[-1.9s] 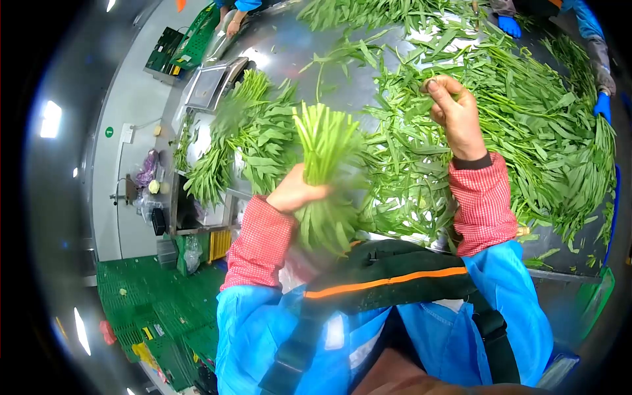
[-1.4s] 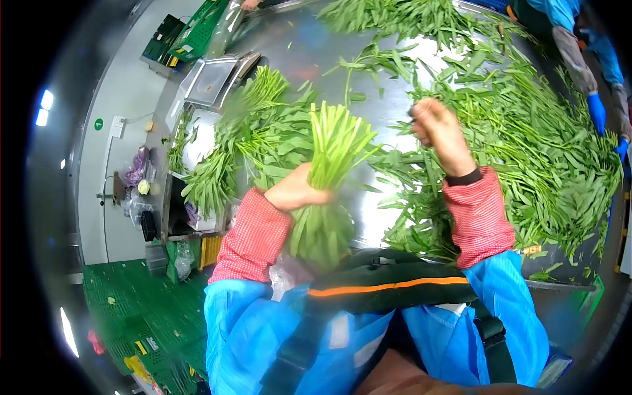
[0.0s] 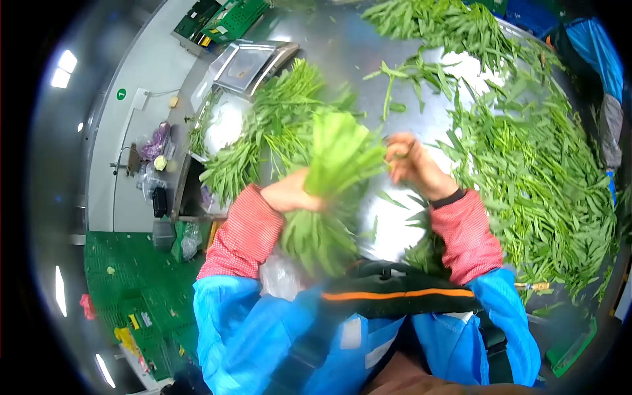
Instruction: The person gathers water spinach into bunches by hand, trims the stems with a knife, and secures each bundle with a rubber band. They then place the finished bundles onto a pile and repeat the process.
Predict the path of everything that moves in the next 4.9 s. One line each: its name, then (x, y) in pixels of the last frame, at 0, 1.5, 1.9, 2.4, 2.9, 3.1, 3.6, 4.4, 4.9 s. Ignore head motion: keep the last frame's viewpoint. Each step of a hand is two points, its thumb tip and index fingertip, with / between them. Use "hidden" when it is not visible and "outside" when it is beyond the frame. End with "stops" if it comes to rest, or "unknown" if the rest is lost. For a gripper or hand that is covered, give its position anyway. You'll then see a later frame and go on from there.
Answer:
bunch of water spinach: (326, 193) (313, 125) stops
bunch of water spinach: hidden hidden hidden (577, 211) (566, 222) (553, 225) (541, 200) (543, 191) (517, 223)
left hand: (330, 207)/(341, 186) (288, 72)/(283, 51) (376, 184)/(387, 163) (456, 258)/(465, 241) (489, 257)/(501, 241) (526, 242)/(529, 233) (534, 188)/(536, 187) (527, 175)/(533, 178) (512, 211)/(517, 198)
right hand: (410, 148)/(391, 143) (359, 139)/(369, 132) (508, 201)/(519, 184) (561, 202)/(577, 175) (557, 226)/(566, 216) (550, 233)/(560, 225) (579, 166)/(588, 160) (557, 197)/(562, 180) (507, 253)/(522, 231)

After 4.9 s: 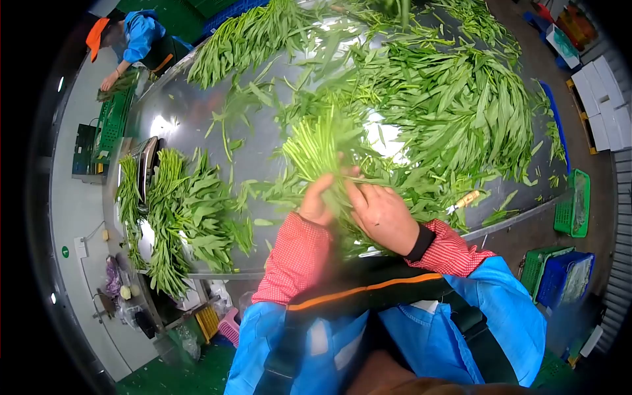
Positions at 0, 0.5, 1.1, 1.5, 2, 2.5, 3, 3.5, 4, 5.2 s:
bunch of water spinach: (336, 183) (239, 151) (324, 172) (320, 173) (323, 174) (290, 156) (268, 176) (308, 180) (280, 182) (286, 208)
curved knife with wooden handle: (457, 205) (457, 205) (449, 204) (405, 192) (413, 196) (422, 201) (426, 234) stops
left hand: (329, 173)/(342, 154) (264, 178)/(262, 157) (357, 184)/(346, 181) (359, 187)/(348, 182) (353, 184)/(348, 177) (296, 139)/(292, 128) (252, 136)/(261, 127) (338, 222)/(284, 181) (247, 205)/(254, 174) (259, 232)/(246, 201)
right hand: (357, 211)/(352, 183) (433, 194)/(440, 186) (460, 209)/(460, 201) (406, 206)/(403, 199) (384, 185)/(385, 184) (423, 213)/(430, 193) (282, 202)/(289, 141) (306, 185)/(300, 158) (350, 160)/(346, 147) (328, 171)/(325, 155)

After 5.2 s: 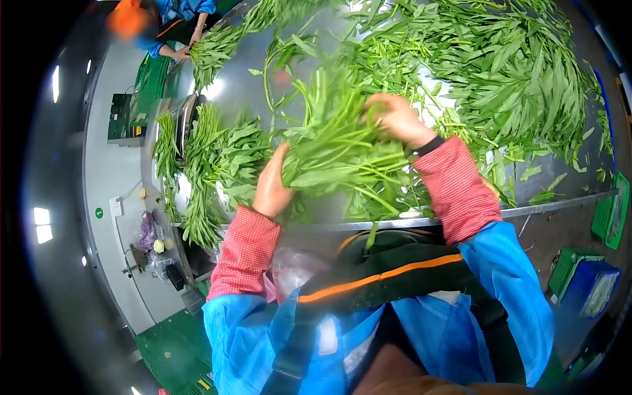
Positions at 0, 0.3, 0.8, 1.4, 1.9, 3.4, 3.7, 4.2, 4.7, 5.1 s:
bunch of water spinach: (326, 153) (322, 151) (306, 158) (297, 168) (302, 170) (295, 164) (301, 159) (302, 165) (299, 175) (299, 178)
left hand: (295, 179)/(283, 145) (296, 179)/(286, 150) (292, 185)/(284, 154) (290, 201)/(292, 176) (291, 209)/(297, 185) (261, 185)/(269, 159) (268, 175)/(275, 150) (265, 186)/(272, 161) (268, 187)/(274, 168) (268, 189)/(274, 169)
right hand: (374, 116)/(371, 101) (375, 124)/(370, 102) (358, 134)/(356, 107) (381, 85)/(381, 81) (377, 78)/(375, 76) (411, 90)/(403, 87) (346, 112)/(346, 97) (348, 112)/(350, 100) (351, 112)/(356, 74) (368, 86)/(363, 80)

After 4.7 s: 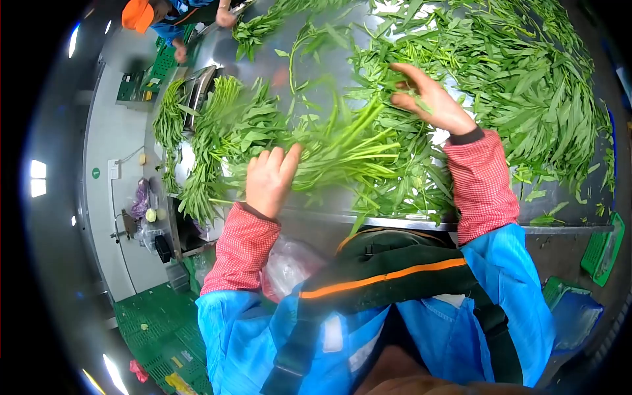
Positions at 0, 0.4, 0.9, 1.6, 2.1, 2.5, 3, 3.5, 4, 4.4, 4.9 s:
bunch of water spinach: (321, 158) (320, 161) (316, 161) (319, 147) (325, 146) (325, 149) (315, 150) (322, 150) (312, 142) (307, 157) (316, 169)
left hand: (286, 165)/(297, 146) (285, 167)/(296, 148) (281, 168)/(294, 147) (291, 170)/(289, 142) (298, 167)/(299, 141) (299, 170)/(298, 143) (304, 169)/(299, 146) (309, 170)/(305, 147) (301, 164)/(292, 145) (297, 178)/(295, 152) (304, 193)/(306, 167)
right hand: (386, 105)/(393, 70) (406, 84)/(400, 78) (412, 91)/(409, 85) (372, 126)/(369, 110) (369, 128)/(374, 113) (379, 113)/(376, 107) (379, 114)/(379, 98) (366, 126)/(366, 113) (374, 121)/(374, 126) (420, 90)/(414, 101) (407, 93)/(402, 94)

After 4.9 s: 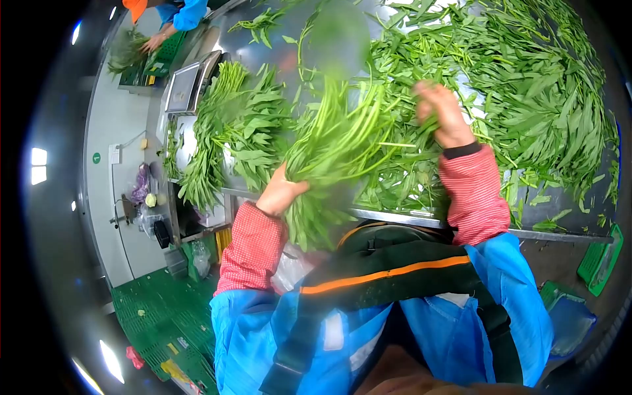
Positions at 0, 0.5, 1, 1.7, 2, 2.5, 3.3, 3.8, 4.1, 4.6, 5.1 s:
bunch of water spinach: (321, 160) (316, 160) (308, 157) (312, 157) (321, 158) (321, 145) (322, 147) (327, 154) (317, 163) (322, 161) (295, 166)
left hand: (308, 184)/(311, 158) (308, 190)/(312, 173) (306, 185)/(307, 168) (309, 184)/(311, 167) (315, 188)/(318, 166) (311, 171)/(303, 147) (314, 170)/(307, 143) (312, 182)/(313, 151) (306, 189)/(309, 164) (314, 190)/(317, 168) (294, 190)/(299, 174)
right hand: (421, 87)/(415, 88) (380, 103)/(382, 88) (389, 119)/(370, 126) (406, 104)/(397, 107) (382, 118)/(380, 110) (369, 123)/(368, 121) (355, 119)/(354, 109) (383, 117)/(375, 99) (469, 78)/(453, 72) (378, 112)/(375, 105) (409, 99)/(405, 106)

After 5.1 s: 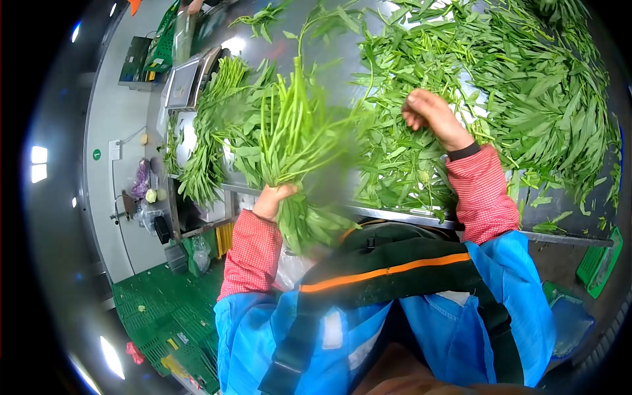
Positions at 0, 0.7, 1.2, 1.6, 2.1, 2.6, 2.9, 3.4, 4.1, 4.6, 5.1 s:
bunch of water spinach: (294, 163) (296, 168) (298, 171) (301, 173) (310, 169) (314, 149) (312, 144) (315, 146) (305, 150) (303, 156) (319, 154)
left hand: (293, 187)/(298, 172) (293, 196)/(302, 181) (298, 194)/(308, 179) (301, 197)/(308, 184) (308, 195)/(313, 181) (308, 174)/(303, 151) (303, 165)/(297, 140) (276, 154)/(280, 132) (272, 159)/(279, 134) (273, 174)/(280, 146) (291, 175)/(289, 148)
right hand: (410, 97)/(406, 104) (385, 97)/(378, 93) (366, 125)/(363, 124) (387, 110)/(383, 113) (414, 107)/(411, 115) (364, 132)/(362, 129) (383, 132)/(378, 131) (381, 114)/(374, 99) (356, 131)/(362, 112) (414, 92)/(406, 88) (371, 108)/(375, 85)

